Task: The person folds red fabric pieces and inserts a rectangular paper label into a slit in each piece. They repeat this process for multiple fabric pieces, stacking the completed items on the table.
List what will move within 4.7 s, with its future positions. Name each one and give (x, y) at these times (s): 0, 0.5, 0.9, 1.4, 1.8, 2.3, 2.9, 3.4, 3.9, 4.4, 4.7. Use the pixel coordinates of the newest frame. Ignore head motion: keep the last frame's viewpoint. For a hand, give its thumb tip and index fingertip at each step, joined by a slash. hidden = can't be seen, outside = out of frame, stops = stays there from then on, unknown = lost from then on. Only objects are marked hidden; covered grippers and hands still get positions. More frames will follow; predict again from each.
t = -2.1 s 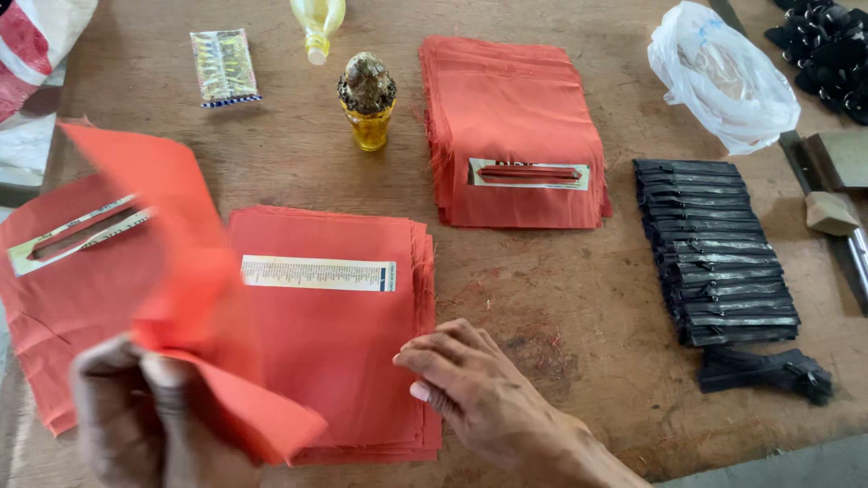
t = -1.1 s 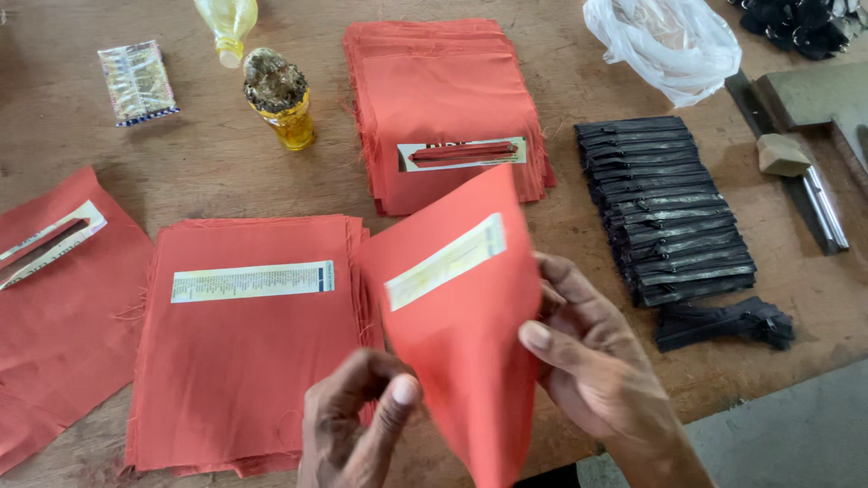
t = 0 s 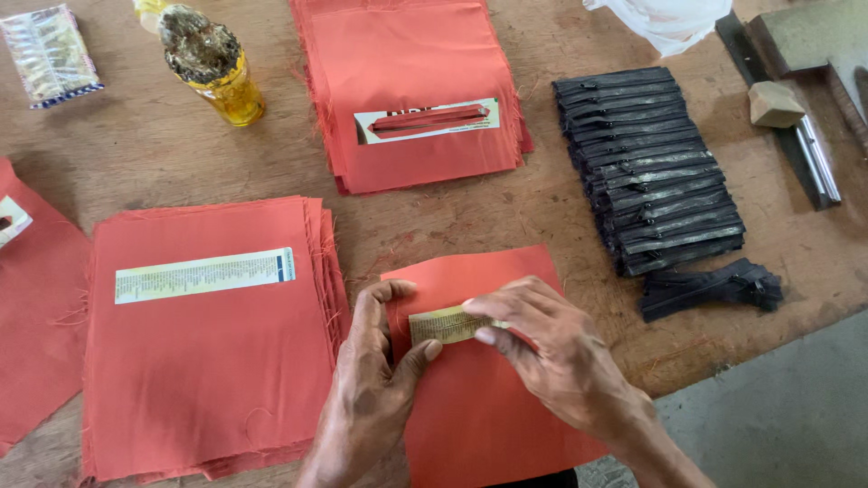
left hand: (432, 341)/(406, 291) (432, 334)/(431, 321) (428, 340)/(428, 329) (399, 376)/(425, 317) (402, 365)/(438, 328) (404, 376)/(436, 331) (402, 376)/(436, 334) (436, 329)/(422, 308) (440, 334)/(415, 305) (447, 337)/(417, 300) (447, 335)/(415, 302)
right hand: (483, 338)/(476, 308) (476, 335)/(454, 314) (471, 333)/(452, 318) (485, 349)/(453, 329) (488, 350)/(453, 329) (480, 352)/(451, 333) (489, 358)/(454, 335) (488, 362)/(455, 331) (499, 360)/(467, 328) (499, 361)/(467, 326) (513, 361)/(480, 328)

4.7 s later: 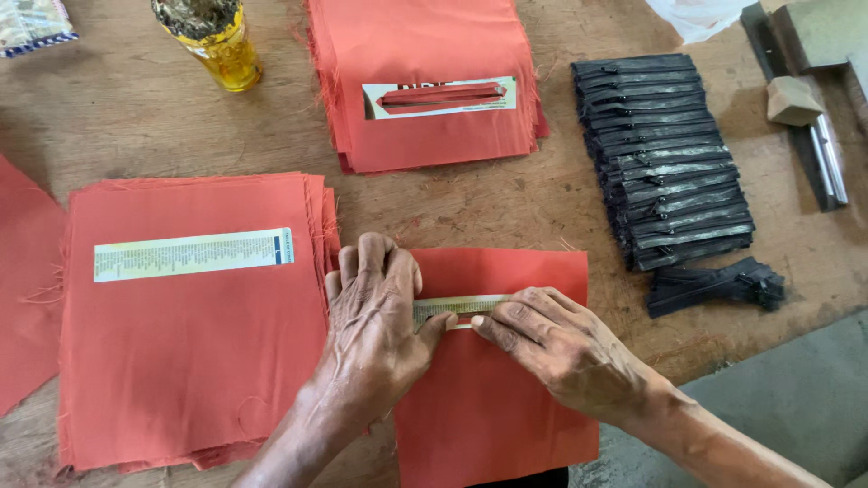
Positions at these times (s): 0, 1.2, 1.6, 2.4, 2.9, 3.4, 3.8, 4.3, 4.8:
red fabric piece with paper strip: (494, 366) (485, 366) (486, 364) (486, 362) (485, 364) (485, 368) (481, 356) (482, 372) (471, 370)
left hand: (446, 322)/(415, 288) (425, 321)/(405, 290) (426, 325)/(406, 288) (404, 324)/(408, 288) (438, 389)/(438, 366) (462, 359)/(446, 332) (425, 316)/(351, 248) (437, 343)/(409, 265) (409, 334)/(381, 264)
right hand: (512, 350)/(481, 316) (583, 321)/(573, 309) (467, 331)/(474, 320) (539, 312)/(554, 310) (526, 271)/(545, 233) (510, 329)/(519, 260) (526, 327)/(516, 270) (526, 374)/(486, 308) (553, 363)/(508, 293)

